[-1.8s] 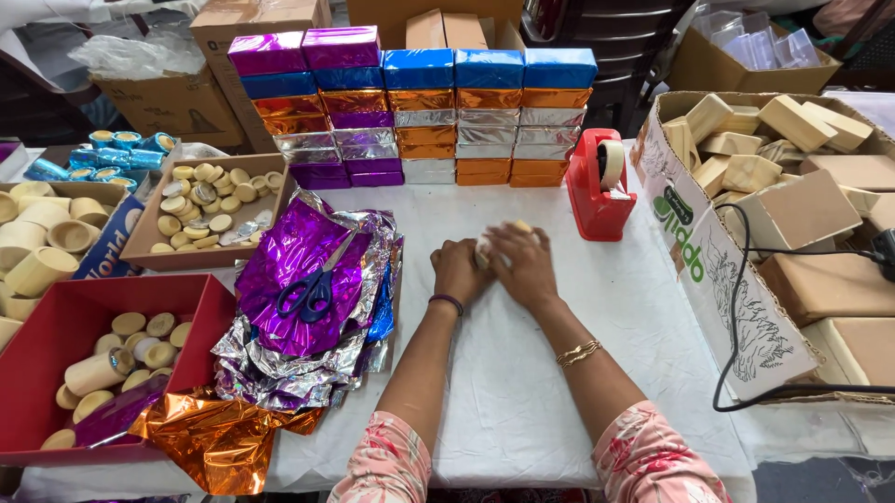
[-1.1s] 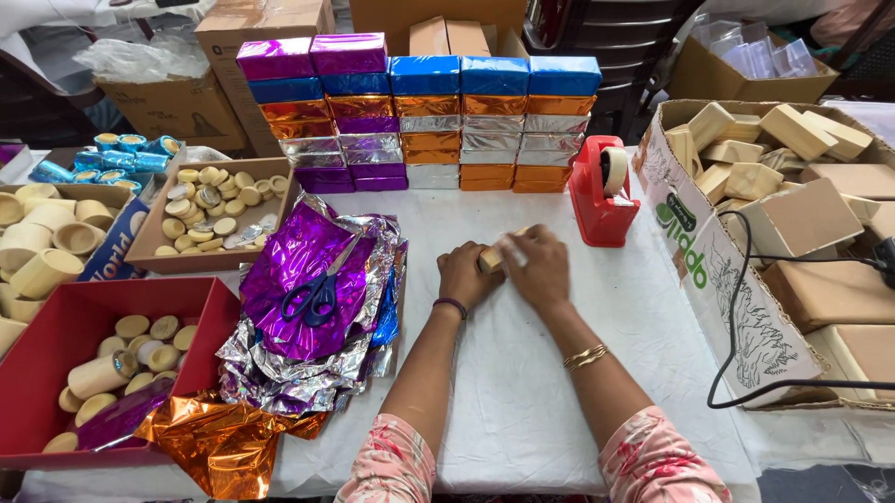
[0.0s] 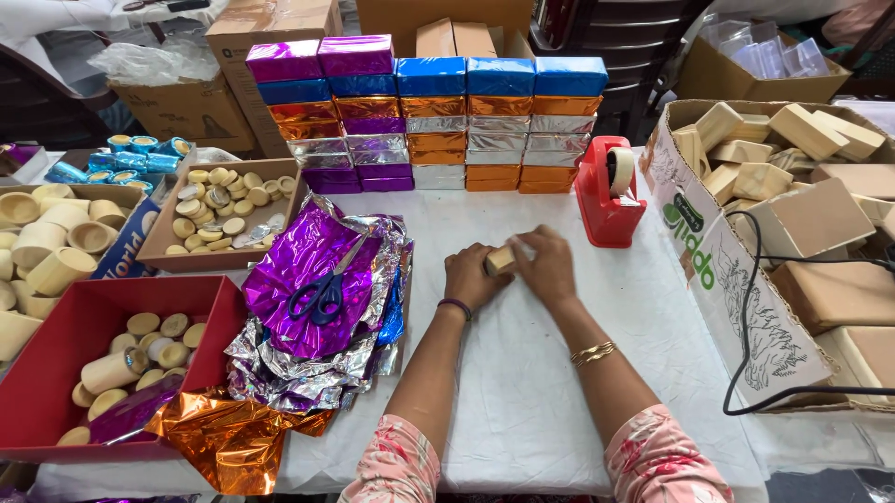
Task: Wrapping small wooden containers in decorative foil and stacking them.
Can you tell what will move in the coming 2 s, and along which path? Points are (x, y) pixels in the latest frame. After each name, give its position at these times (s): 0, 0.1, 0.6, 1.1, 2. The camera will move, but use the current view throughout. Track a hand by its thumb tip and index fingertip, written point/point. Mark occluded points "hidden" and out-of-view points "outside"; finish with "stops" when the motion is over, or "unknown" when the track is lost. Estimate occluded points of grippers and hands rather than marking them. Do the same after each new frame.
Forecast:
small white wiping cloth: (523, 247) (532, 239) (528, 250) (499, 263) (501, 262)

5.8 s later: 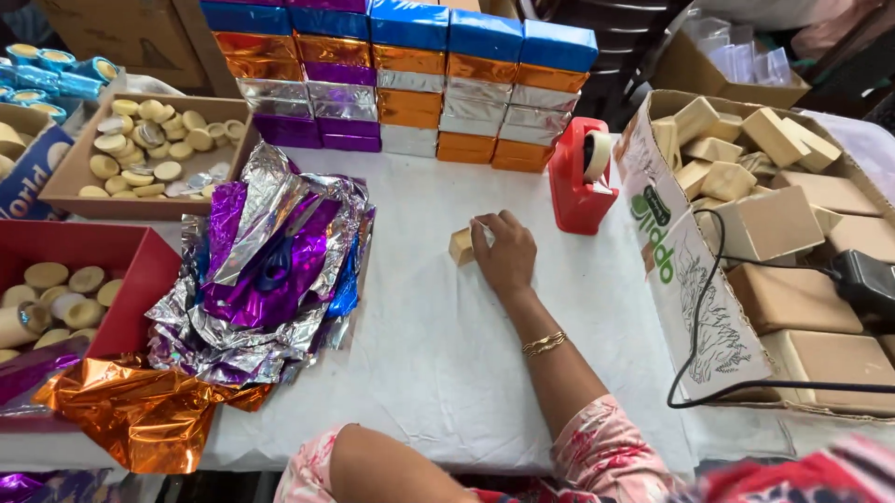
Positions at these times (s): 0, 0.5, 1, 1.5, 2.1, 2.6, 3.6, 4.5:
wooden box base with two round wells: (466, 253) (459, 263) (452, 266) (467, 262) (462, 262) (472, 262) (461, 262) (466, 252)
wooden box lid: (466, 240) (458, 251) (450, 254) (463, 249) (476, 245) (470, 251) (468, 251) (459, 245)
small white wiping cloth: (481, 231) (478, 247) (470, 247) (493, 240) (461, 254) (494, 244) (470, 255) (495, 238)
right hand: (474, 223)/(477, 224) (470, 229)/(473, 229) (460, 231)/(465, 232) (481, 231)/(485, 231) (458, 240)/(460, 239) (483, 231)/(488, 232) (464, 242)/(466, 241) (486, 230)/(487, 223)

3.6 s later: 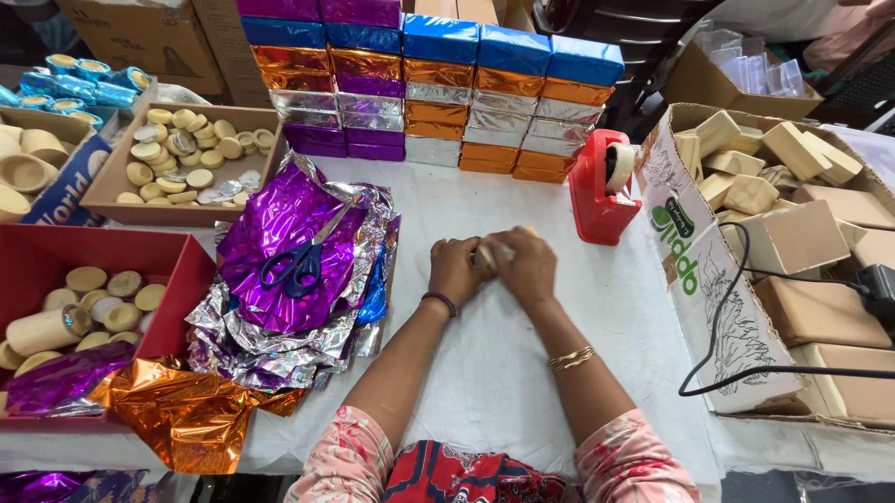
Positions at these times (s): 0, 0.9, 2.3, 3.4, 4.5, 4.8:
wooden box base with two round wells: (488, 258) (493, 249) (487, 242) (486, 235) (501, 255) (485, 269)
wooden box lid: (495, 247) (486, 241) (479, 235) (481, 229) (503, 242) (482, 254)
small white wiping cloth: (498, 251) (524, 235) (501, 255) (500, 262) (566, 225) (590, 260)
left hand: (499, 269)/(489, 253) (486, 238)/(481, 216) (466, 227)/(485, 219) (467, 216)/(476, 207) (486, 255)/(498, 235) (436, 220)/(438, 203)
right hand: (493, 239)/(494, 238) (516, 227)/(516, 220) (490, 248)/(488, 239) (490, 245)/(489, 235) (558, 212)/(565, 207) (575, 224)/(595, 211)

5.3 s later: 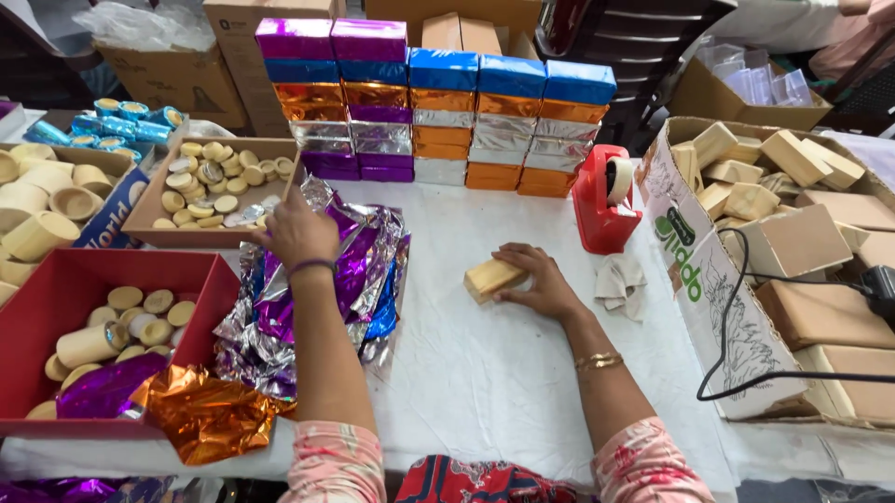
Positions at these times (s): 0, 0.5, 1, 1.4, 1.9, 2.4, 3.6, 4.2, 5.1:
wooden box base with two round wells: (498, 286) (501, 287) (500, 286) (503, 283) (504, 291) (517, 293) (503, 285) (512, 291) (512, 291)
wooden box lid: (494, 274) (499, 275) (499, 275) (500, 274) (501, 278) (509, 280) (550, 270) stops
small round wooden disc: hidden hidden hidden hidden (470, 219) hidden (461, 278) (488, 276) (482, 282)
left hand: (318, 216)/(290, 187) (250, 211)/(224, 208) (232, 208)/(201, 202) (232, 201)/(218, 205) (485, 230)/(482, 231) (485, 308)/(479, 299) (476, 308)/(476, 270) (493, 280)/(490, 265) (471, 256)/(471, 249)
right hand: (495, 297)/(494, 256) (503, 297)/(500, 260) (502, 298)/(503, 263) (504, 300)/(502, 261) (510, 306)/(510, 257) (513, 305)/(521, 250) (538, 300)/(554, 288) (540, 292)/(550, 267) (539, 294)/(547, 268)

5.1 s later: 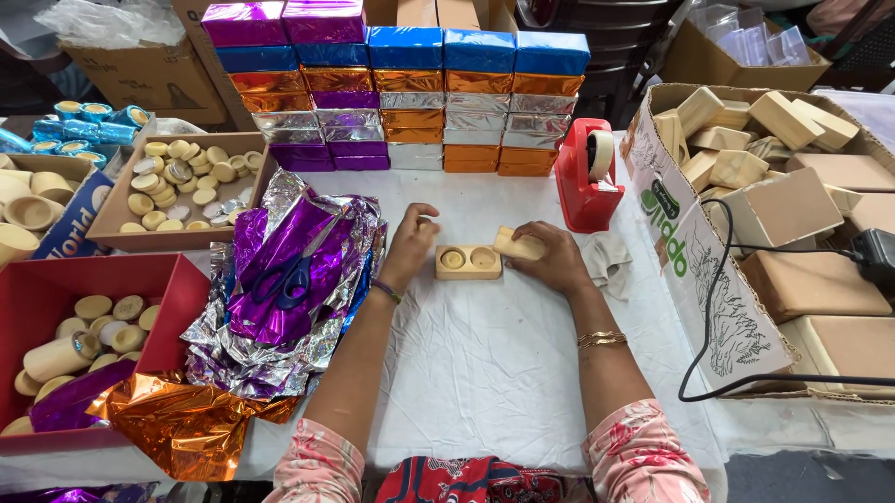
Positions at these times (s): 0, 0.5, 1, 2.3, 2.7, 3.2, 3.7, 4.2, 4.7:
wooden box lid: (519, 246) (518, 247) (518, 247) (467, 253) (464, 256) (464, 257) (464, 257) (466, 258) (482, 241)
small round wooden disc: (424, 222) (480, 254) (481, 259) hidden hidden hidden hidden hidden hidden
purple and silver foil sheet: (282, 258) (282, 258) (282, 258) (282, 258) (282, 258) (281, 251) (278, 240) (258, 158) (438, 209)
left hand: (440, 232)/(440, 225) (485, 258)/(482, 245) (484, 256)/(481, 256) (467, 282)/(456, 250) (329, 199)/(312, 184) (283, 232)/(275, 230) (269, 216)/(267, 214) (244, 143)/(250, 149) (407, 201)/(416, 188)
right hand: (509, 266)/(517, 239) (509, 265)/(516, 239) (508, 265)/(516, 239) (495, 299)/(481, 285) (498, 251)/(497, 242) (489, 250)/(491, 244) (481, 271)/(482, 236) (476, 284)/(473, 241) (493, 250)/(504, 214)

